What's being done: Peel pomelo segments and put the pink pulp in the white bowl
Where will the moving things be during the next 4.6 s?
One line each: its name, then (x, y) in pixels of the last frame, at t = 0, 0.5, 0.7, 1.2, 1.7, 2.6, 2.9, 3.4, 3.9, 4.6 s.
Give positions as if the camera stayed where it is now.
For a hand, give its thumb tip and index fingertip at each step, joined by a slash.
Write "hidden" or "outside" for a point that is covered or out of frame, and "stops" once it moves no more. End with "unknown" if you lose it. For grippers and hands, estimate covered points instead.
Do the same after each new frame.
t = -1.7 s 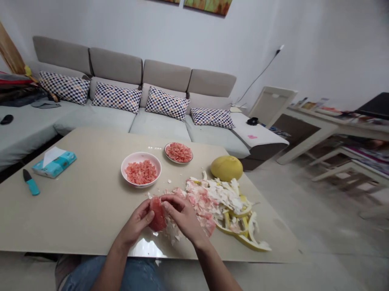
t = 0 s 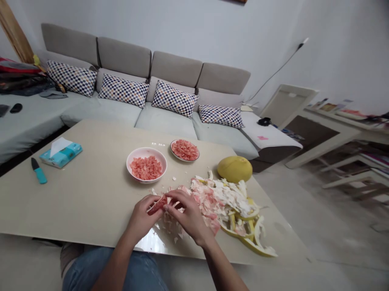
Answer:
pink pomelo segment: (158, 205) (159, 209) (161, 207) (158, 207) (156, 205) (147, 193) (142, 190) (140, 187) (139, 190) (144, 190)
small piece of pink pulp: hidden hidden hidden hidden (173, 198) (156, 184) (154, 171) hidden hidden hidden
left hand: (163, 208)/(166, 202) (167, 212)/(170, 205) (167, 211)/(170, 204) (166, 211)/(169, 203) (159, 203)/(157, 194) (150, 183)/(150, 183) (142, 177)/(143, 177) (144, 181)/(144, 182) (142, 183)/(144, 183) (148, 185)/(149, 183)
right hand: (166, 205)/(164, 197) (167, 203)/(166, 200) (169, 198)/(167, 199) (165, 200)/(166, 199) (175, 193)/(171, 193) (155, 178)/(153, 182) (150, 165)/(150, 162) (145, 181)/(142, 180) (152, 176)/(151, 175) (151, 183)/(151, 182)

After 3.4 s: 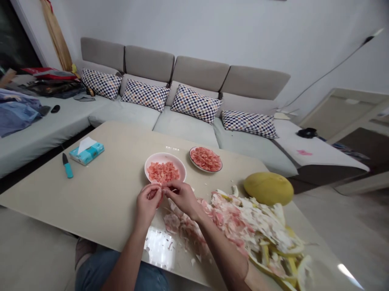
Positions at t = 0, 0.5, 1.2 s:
right hand: (163, 190)/(160, 188) (171, 186)/(169, 184) (170, 193)/(169, 191)

